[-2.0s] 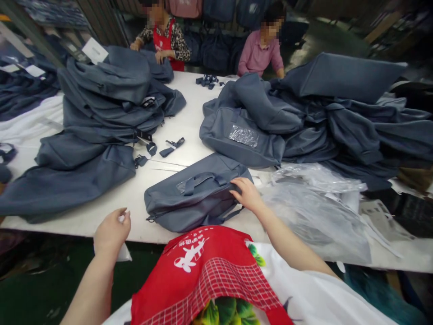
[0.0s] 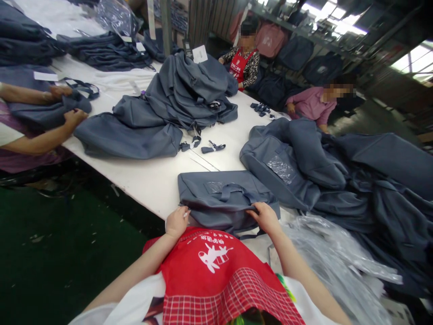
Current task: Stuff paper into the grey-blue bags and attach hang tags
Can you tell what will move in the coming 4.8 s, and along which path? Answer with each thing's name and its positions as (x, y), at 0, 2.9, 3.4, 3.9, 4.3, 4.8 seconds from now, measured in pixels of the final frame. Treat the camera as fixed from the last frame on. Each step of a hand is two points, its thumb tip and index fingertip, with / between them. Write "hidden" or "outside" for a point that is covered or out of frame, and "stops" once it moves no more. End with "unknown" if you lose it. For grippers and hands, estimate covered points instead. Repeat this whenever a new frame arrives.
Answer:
grey-blue duffel bag: (227, 200) hidden (193, 192) stops
bunch of black and pink hang tags: hidden hidden hidden (357, 276) (338, 227) (280, 221)
white stuffing paper: (186, 215) hidden hidden (268, 213) (245, 235) (238, 229)

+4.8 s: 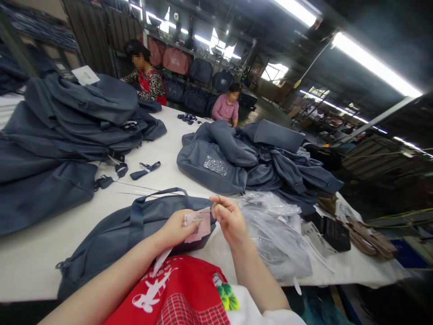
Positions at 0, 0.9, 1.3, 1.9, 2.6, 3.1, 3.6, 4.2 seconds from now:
bunch of black and pink hang tags: (198, 226) (181, 245) (176, 244) (169, 253) (169, 248) (153, 239) (143, 252) (53, 320)
white stuffing paper: (162, 259) (147, 259) (142, 257) (133, 252) (136, 252) (125, 249) (104, 293) outside
left hand: (199, 224)/(199, 223) (190, 214)/(199, 230) unknown
right hand: (216, 206)/(210, 200) (190, 228)/(191, 227) (195, 233)/(197, 233) (191, 241)/(189, 237) (183, 234)/(188, 228) unknown

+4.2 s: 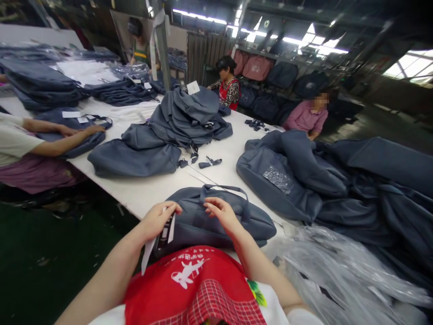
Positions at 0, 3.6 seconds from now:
bunch of black and pink hang tags: (166, 233) (187, 210)
white stuffing paper: (148, 253) (177, 220)
left hand: (176, 205)/(179, 212) (201, 190)/(205, 200)
right hand: (212, 204)/(208, 200) (223, 207)/(212, 196)

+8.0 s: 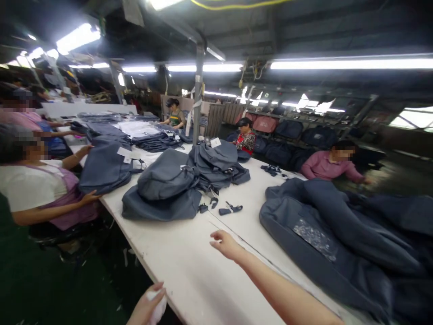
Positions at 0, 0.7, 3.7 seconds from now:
grey-blue duffel bag: (315, 244) (315, 244) (279, 270)
white stuffing paper: (158, 305) (251, 295) (226, 285)
white stuffing paper piece: hidden (270, 285) (328, 309)
left hand: (175, 274)/(174, 270) (262, 277)/(259, 281) (237, 267)/(234, 271)
right hand: (211, 238)/(211, 233) (282, 269)/(273, 274) (323, 298)/(318, 302)

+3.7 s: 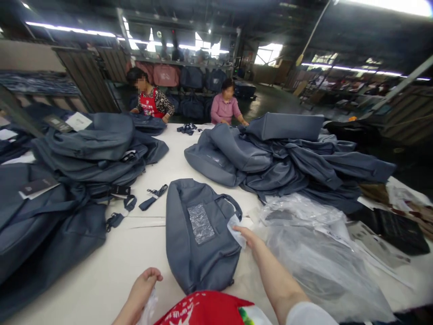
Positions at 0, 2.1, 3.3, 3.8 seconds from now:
grey-blue duffel bag: (202, 233) (147, 296) (143, 318) (126, 316)
white stuffing paper: (150, 307) outside hidden hidden
white stuffing paper piece: (237, 230) (200, 240) (184, 245) (177, 248)
left hand: (160, 273)/(160, 277) (124, 320)/(151, 290) (169, 245)/(170, 241) (154, 245)/(158, 235)
right hand: (233, 226)/(231, 230) (194, 242)/(197, 234) (188, 239)/(186, 240) (185, 243)/(181, 244)

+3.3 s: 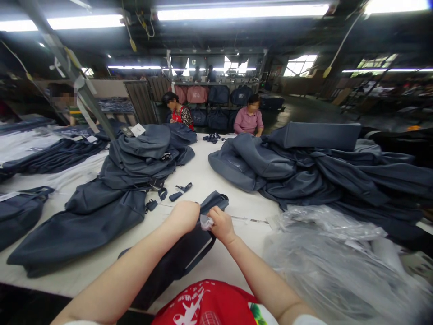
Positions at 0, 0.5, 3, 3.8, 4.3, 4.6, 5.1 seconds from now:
grey-blue duffel bag: (177, 257) (168, 252) (162, 249) (158, 243) (156, 239) (154, 239) (161, 237)
folded grey-blue shoulder strap: (181, 191) (181, 191) (181, 191) (174, 192) (169, 193) (158, 192) (159, 255)
left hand: (197, 214)/(197, 213) (187, 212)/(190, 207) (119, 250)/(113, 253) unknown

